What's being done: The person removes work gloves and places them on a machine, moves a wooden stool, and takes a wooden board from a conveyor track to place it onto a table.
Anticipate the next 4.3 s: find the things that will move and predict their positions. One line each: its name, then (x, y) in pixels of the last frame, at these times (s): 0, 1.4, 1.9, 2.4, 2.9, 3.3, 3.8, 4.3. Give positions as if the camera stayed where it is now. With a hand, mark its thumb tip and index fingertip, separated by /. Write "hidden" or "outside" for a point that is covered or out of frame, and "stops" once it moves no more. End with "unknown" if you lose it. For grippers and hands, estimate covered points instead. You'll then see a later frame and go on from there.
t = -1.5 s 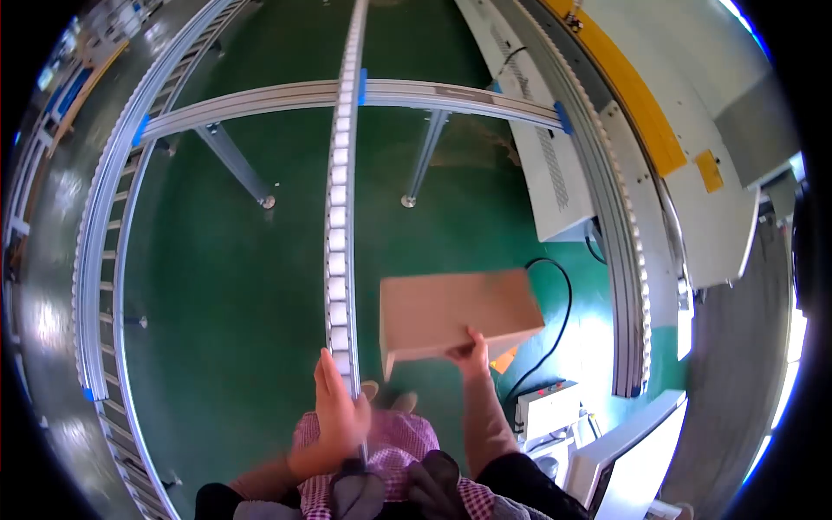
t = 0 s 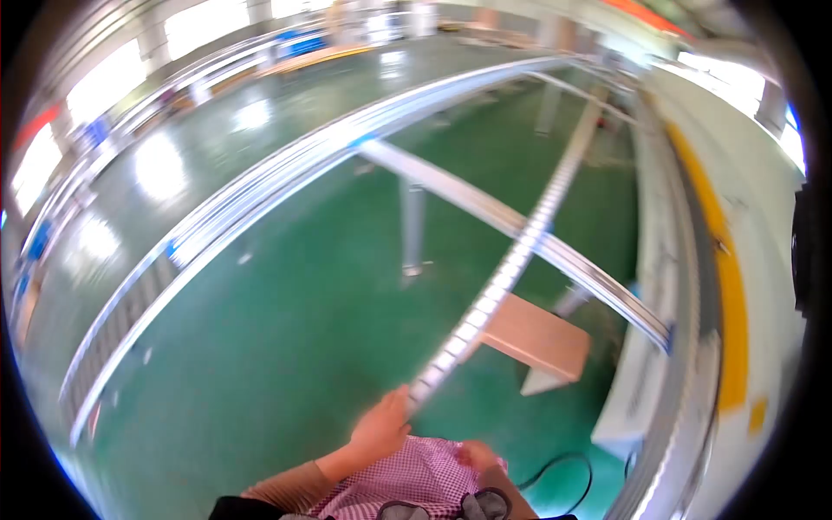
left hand: (411, 431)/(411, 391) (353, 471)/(362, 452) outside unknown
right hand: (462, 450)/(462, 449) outside unknown

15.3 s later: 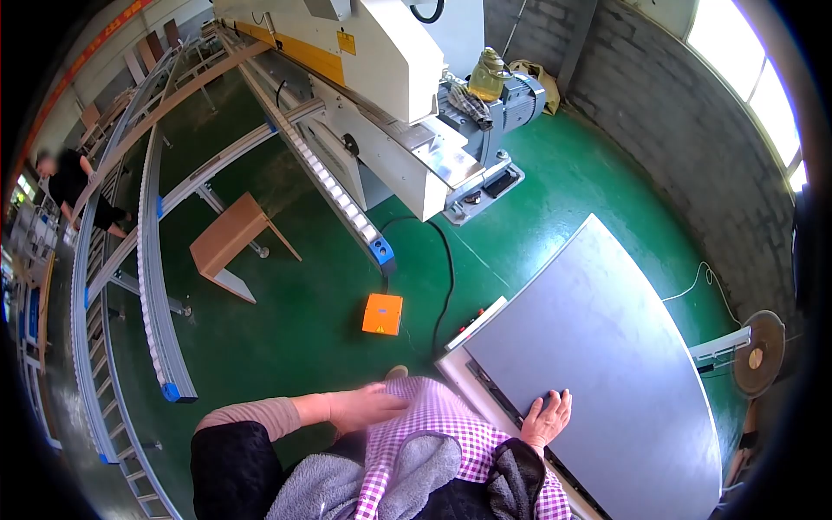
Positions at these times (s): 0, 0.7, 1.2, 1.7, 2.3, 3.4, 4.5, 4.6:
left hand: (376, 423)/(408, 414) (376, 431)/(412, 414) (384, 441)/(419, 428) (393, 486)/(427, 472) (377, 516)/(408, 497) outside outside outside
right hand: (541, 402)/(554, 394) (540, 402)/(554, 395) (541, 404)/(557, 395) (573, 406)/(590, 395) (578, 463)/(598, 456) (572, 470)/(598, 458) (573, 492)/(595, 472) (576, 487)/(597, 468)

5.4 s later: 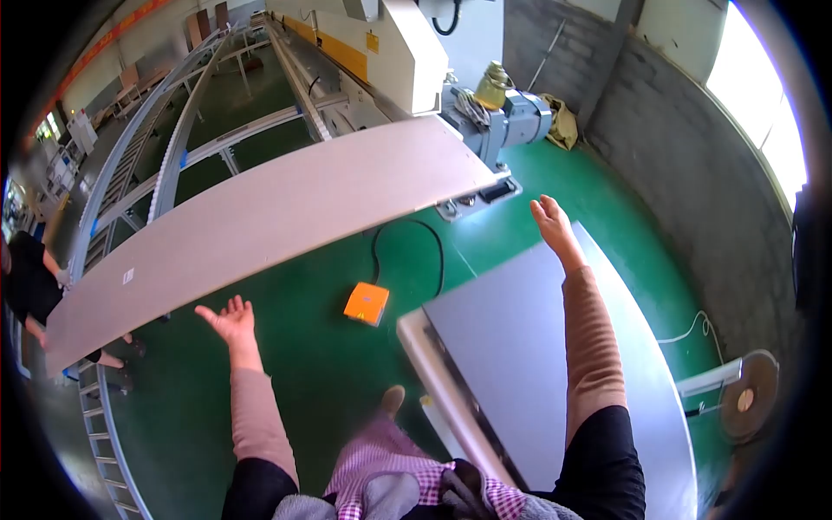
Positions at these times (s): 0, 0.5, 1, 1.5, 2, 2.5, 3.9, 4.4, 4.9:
long wooden board with white label: (273, 214) (271, 214) (195, 248) (217, 261) (255, 296) (228, 463) hidden hidden outside
left hand: (196, 307)/(224, 309) (184, 293)/(192, 280) (124, 359)/(144, 359) (114, 359)/(109, 354) (133, 370)/(124, 364) (137, 470)/(141, 458) outside outside unknown
right hand: (530, 204)/(540, 197) (448, 140)/(451, 131) (247, 151)/(253, 143) (220, 189)/(229, 189) (226, 211)/(248, 221) (368, 409)/(396, 419) unknown

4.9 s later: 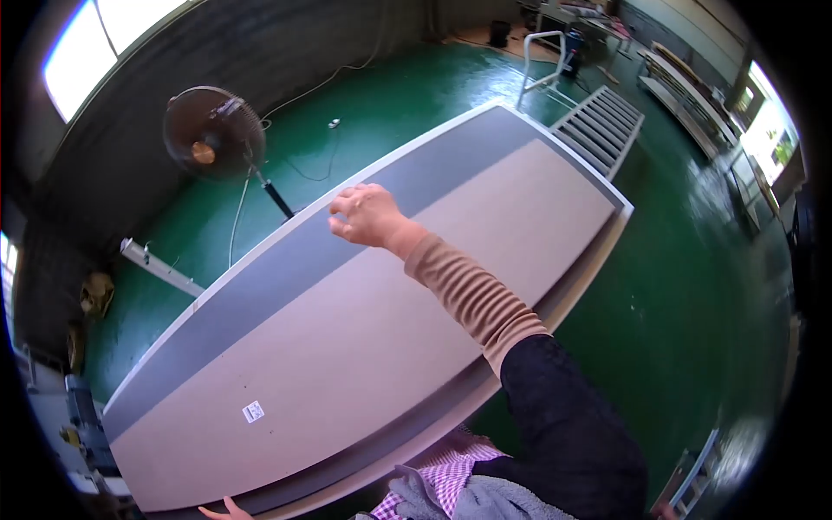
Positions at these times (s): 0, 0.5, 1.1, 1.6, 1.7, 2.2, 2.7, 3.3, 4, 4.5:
long wooden board with white label: (351, 344) (434, 294) (507, 232) (495, 234) (495, 236) (490, 242) hidden hidden hidden hidden
left hand: (224, 493)/(206, 498) (372, 366)/(344, 342) unknown
right hand: (336, 226)/(342, 219) (499, 252)/(513, 226) (562, 206)/(570, 188) (587, 317)/(585, 315) (593, 334)/(593, 334) (594, 338)/(596, 338) (596, 341)/(594, 339) (593, 350)/(591, 345) stops

